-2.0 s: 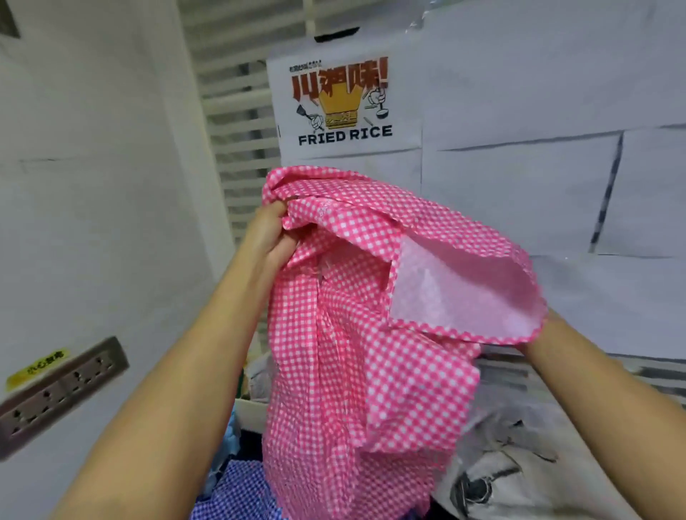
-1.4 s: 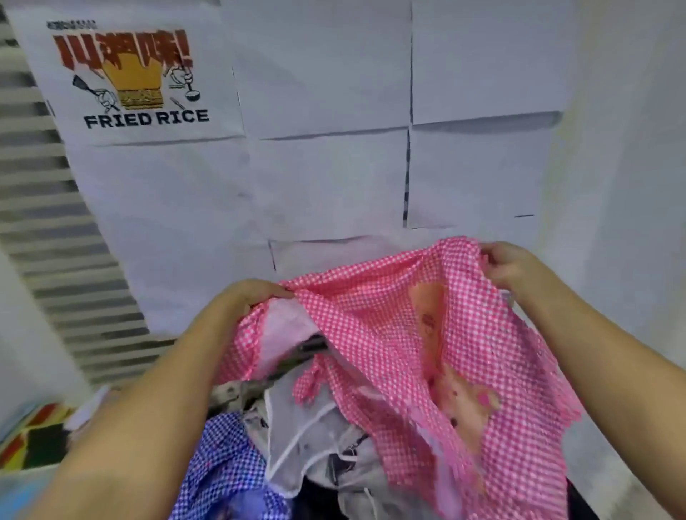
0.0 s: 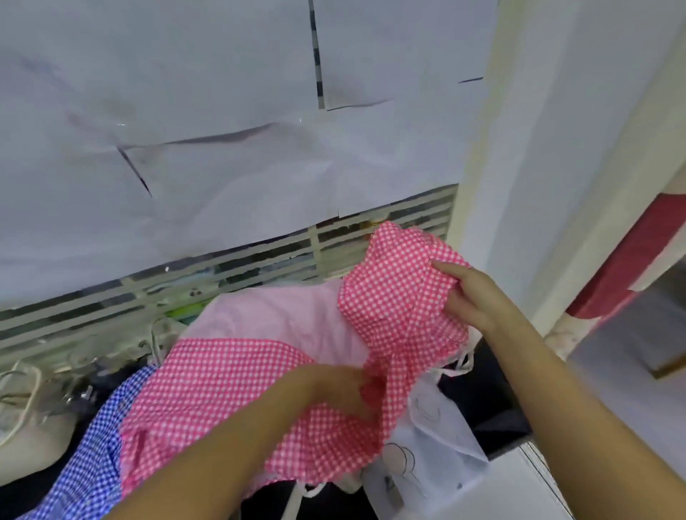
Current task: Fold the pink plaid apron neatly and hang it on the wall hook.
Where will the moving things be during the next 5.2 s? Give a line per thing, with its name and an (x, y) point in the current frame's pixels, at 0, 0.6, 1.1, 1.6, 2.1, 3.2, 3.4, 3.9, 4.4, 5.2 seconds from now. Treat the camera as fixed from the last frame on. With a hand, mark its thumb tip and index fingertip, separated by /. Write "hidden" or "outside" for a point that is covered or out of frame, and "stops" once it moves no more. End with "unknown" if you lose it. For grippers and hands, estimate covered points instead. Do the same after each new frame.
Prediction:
pink plaid apron: (311, 359) (340, 398) (337, 313) (340, 390) (355, 351) (360, 360) (363, 370) outside hidden outside
left hand: (382, 416)/(389, 388) (369, 312)/(368, 315) (296, 233)/(291, 228) (347, 302)/(329, 316) (304, 244)/(316, 226) (409, 260)/(385, 261) (414, 305)/(402, 303) outside unknown
right hand: (428, 268)/(422, 263) (524, 351)/(551, 364) (468, 235)/(468, 231) (445, 311)/(442, 319) (482, 285)/(479, 295) (436, 296)/(431, 291) (447, 282)/(439, 273) outside/(524, 511) unknown

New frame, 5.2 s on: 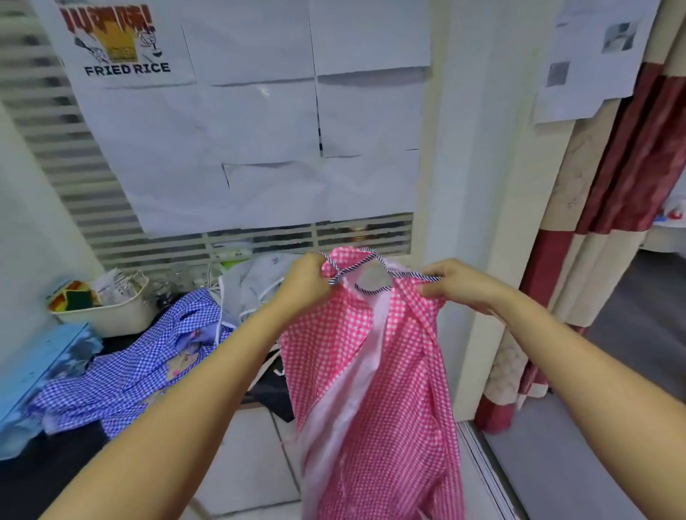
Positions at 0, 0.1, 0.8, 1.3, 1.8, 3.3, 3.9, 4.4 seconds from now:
pink plaid apron: (375, 391) (364, 394) (338, 411) (338, 460) (336, 414) (315, 379) (331, 340) (372, 225)
left hand: (334, 278)/(332, 286) (324, 300)/(322, 303) (286, 353)/(279, 349) (281, 409)/(261, 412) (301, 312)/(300, 317) (274, 269)/(269, 268) (280, 235)/(281, 236) (311, 122)/(312, 125)
right hand: (418, 292)/(410, 295) (411, 300)/(409, 304) (376, 349)/(373, 340) (390, 381)/(377, 404) (375, 324)/(378, 344) (380, 360)/(375, 360) (390, 287)/(391, 286) (395, 73)/(397, 69)

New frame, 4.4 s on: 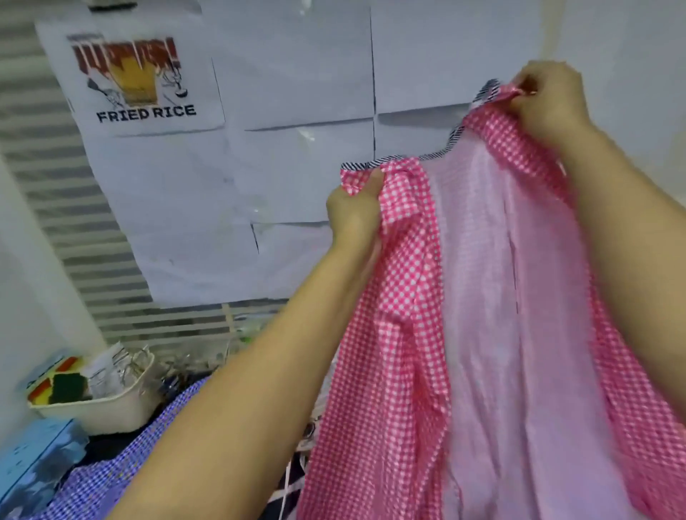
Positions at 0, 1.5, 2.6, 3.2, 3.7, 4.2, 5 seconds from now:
pink plaid apron: (472, 332) (265, 412) (286, 438) (306, 431) (308, 416) (305, 420) (317, 389)
left hand: (382, 178)/(385, 183) (217, 369)/(224, 380) (200, 403)/(199, 400) (309, 386)/(308, 351) (279, 318)/(270, 315) (260, 317)/(259, 334) (216, 302)/(211, 310)
right hand: (508, 104)/(508, 100) (253, 358)/(249, 353) (330, 432)/(332, 425) (370, 368)/(369, 371) (350, 363)/(350, 333) (357, 387)/(357, 383) (388, 295)/(388, 300)

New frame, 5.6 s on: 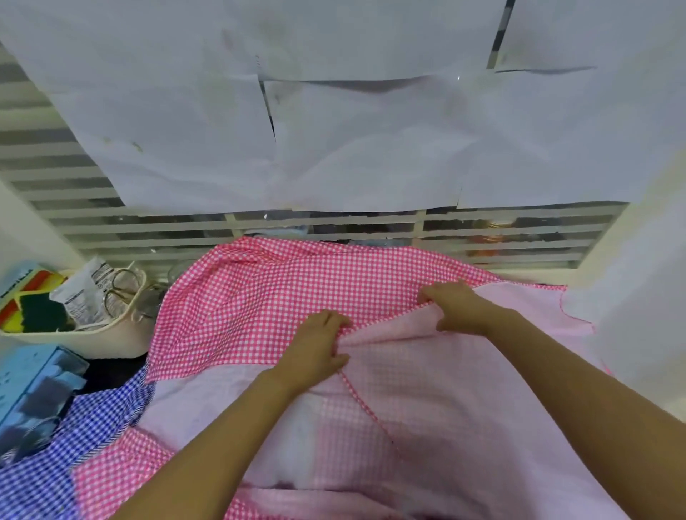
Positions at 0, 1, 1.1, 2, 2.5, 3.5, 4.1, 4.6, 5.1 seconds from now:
pink plaid apron: (359, 381) (378, 400) (361, 405) (349, 410) (349, 416) (377, 395) (410, 406) (425, 408) (450, 411)
left hand: (350, 355)/(348, 319) (310, 396)/(308, 387) (301, 434)/(296, 424) (265, 430)/(249, 441) (216, 471)/(216, 452) (360, 385)/(315, 361) (359, 380)/(309, 365) (515, 439)/(469, 385) (482, 419)/(460, 407)
right hand: (436, 323)/(416, 298) (519, 378)/(522, 379) (465, 382)/(470, 390) outside/(319, 494) (385, 416)/(378, 425) (385, 399)/(392, 391) (582, 406)/(579, 417) (542, 416)/(540, 408) outside

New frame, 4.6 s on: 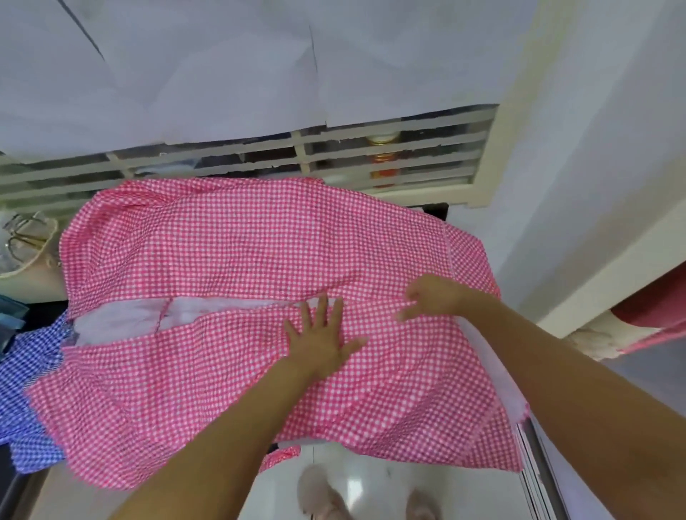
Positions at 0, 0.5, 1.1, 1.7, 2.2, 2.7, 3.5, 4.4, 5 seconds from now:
pink plaid apron: (289, 316) (312, 317) (302, 308) (317, 315) (302, 317) (283, 319) (261, 321) (217, 303) (199, 308)
left hand: (364, 335)/(338, 296) (342, 323)/(335, 316) (314, 298)/(302, 294) (330, 300)/(316, 308) (333, 300)/(322, 311) (279, 334)/(283, 316) (30, 386)/(32, 389) (76, 328)/(44, 317) (58, 365)/(82, 375)
right hand: (393, 316)/(403, 311) (581, 403)/(591, 410) (514, 397)/(502, 406) (582, 405)/(585, 423) (380, 335)/(369, 301) (338, 288)/(346, 298) (344, 298)/(344, 293) (214, 322)/(216, 293) (216, 323)/(235, 301)

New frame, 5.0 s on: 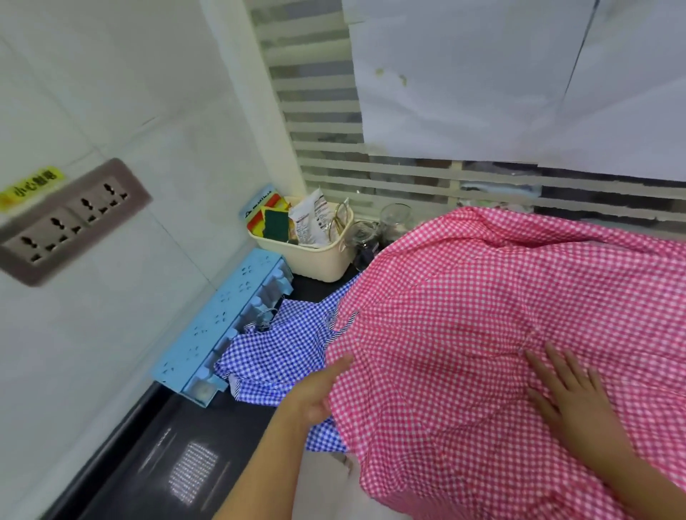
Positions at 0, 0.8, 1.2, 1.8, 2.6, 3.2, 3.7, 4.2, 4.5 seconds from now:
pink plaid apron: (514, 359) (523, 358) (514, 352) (525, 360) (573, 398) (594, 385) (549, 374) (554, 354) (554, 348)
left hand: (359, 361)/(360, 374) (332, 413)/(313, 409) (378, 479)/(361, 452) outside outside (375, 357)/(408, 353) (364, 329)/(370, 362) (439, 263)/(427, 262) (389, 240)/(385, 233)
right hand: (528, 385)/(530, 360) (513, 380)/(527, 340) (520, 388)/(517, 343) (481, 420)/(491, 372) (500, 481)/(487, 388) (490, 422)/(467, 394) (499, 249)/(489, 269) (498, 241)/(489, 251) (588, 228)/(605, 225)

